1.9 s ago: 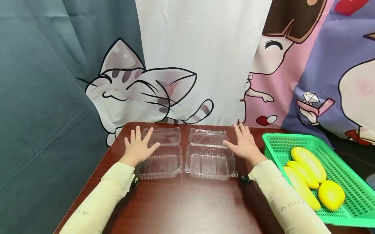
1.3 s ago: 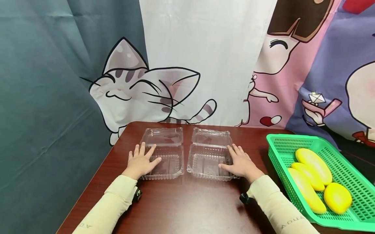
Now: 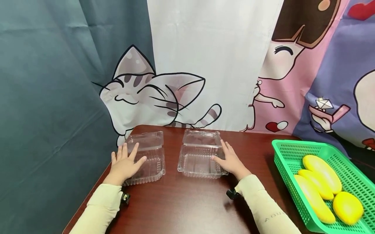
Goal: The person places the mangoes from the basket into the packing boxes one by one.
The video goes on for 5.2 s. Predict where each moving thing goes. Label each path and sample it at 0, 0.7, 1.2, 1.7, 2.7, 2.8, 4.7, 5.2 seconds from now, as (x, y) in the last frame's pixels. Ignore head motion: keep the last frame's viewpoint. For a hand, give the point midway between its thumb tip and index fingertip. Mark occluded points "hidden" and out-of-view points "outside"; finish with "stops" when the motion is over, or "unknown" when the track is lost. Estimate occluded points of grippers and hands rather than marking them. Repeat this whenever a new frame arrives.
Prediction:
long curved yellow mango: (323, 172) (323, 172) (323, 172) (323, 172) (323, 172) hidden hidden (316, 157)
left hand: (140, 150) (183, 150) (187, 153) (187, 154) stops
right hand: (217, 149) (228, 155) (227, 155) (226, 153) (287, 119) (300, 124) unknown

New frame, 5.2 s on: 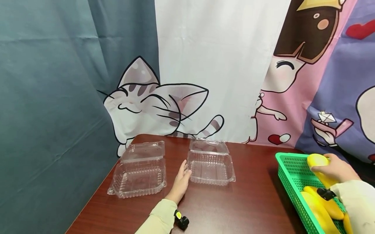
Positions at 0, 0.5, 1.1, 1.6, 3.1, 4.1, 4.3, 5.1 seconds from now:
long curved yellow mango: (322, 170) (305, 161) (291, 159) (271, 157) (230, 163) (216, 166) (214, 166) (204, 171)
right hand: (323, 164) (301, 153) (286, 149) (264, 148) (229, 154) (219, 157) (219, 158) (211, 160)

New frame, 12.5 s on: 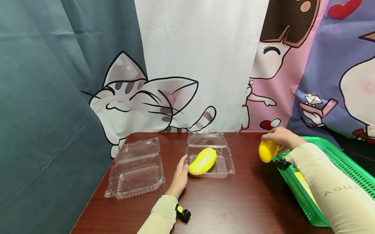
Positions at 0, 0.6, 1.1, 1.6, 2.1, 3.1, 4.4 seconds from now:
long curved yellow mango: (203, 162) (203, 162) (203, 162) (203, 162) (203, 162) (203, 162) (205, 171)
plump oval yellow mango: (268, 150) (252, 153) (238, 156) (229, 157) (224, 161) (224, 163) (225, 171)
left hand: (186, 160) (187, 160) (187, 161) (187, 160) (187, 161) (183, 154) (187, 151)
right hand: (265, 138) (250, 143) (235, 146) (226, 148) (220, 153) (231, 145) (229, 149)

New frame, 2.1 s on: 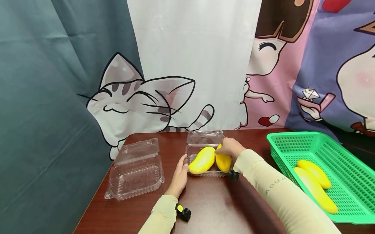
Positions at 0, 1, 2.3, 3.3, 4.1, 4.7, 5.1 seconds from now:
clear plastic clamshell box: (208, 154) (209, 155) (209, 156) (211, 163) (211, 157) (209, 150) (209, 149)
long curved yellow mango: (203, 161) (203, 161) (204, 169) (205, 170) (204, 161) (203, 152) (204, 151)
plump oval yellow mango: (223, 159) (223, 162) (224, 169) (225, 170) (223, 160) (220, 151) (221, 150)
left hand: (186, 160) (182, 154) (185, 150) (184, 145) (186, 147) stops
right hand: (218, 151) (229, 143) (228, 147) (234, 139) (232, 141) (230, 143) (230, 147)

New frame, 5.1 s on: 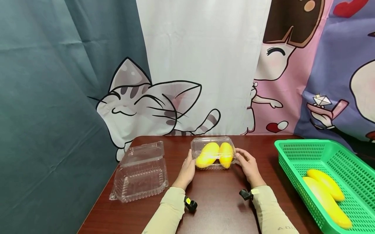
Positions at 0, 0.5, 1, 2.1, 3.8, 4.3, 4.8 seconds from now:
clear plastic clamshell box: (214, 153) (214, 153) (214, 154) (212, 154) (237, 153) (241, 153) (241, 153)
long curved yellow mango: (209, 155) (208, 156) (208, 156) (208, 156) (230, 155) (233, 155) (233, 155)
plump oval yellow mango: (226, 155) (226, 155) (226, 155) (226, 155) (251, 154) (255, 153) (255, 154)
left hand: (192, 154) (192, 154) (194, 165) (189, 158) unknown
right hand: (236, 152) (235, 155) (237, 156) (229, 150) (224, 158) (229, 158) unknown

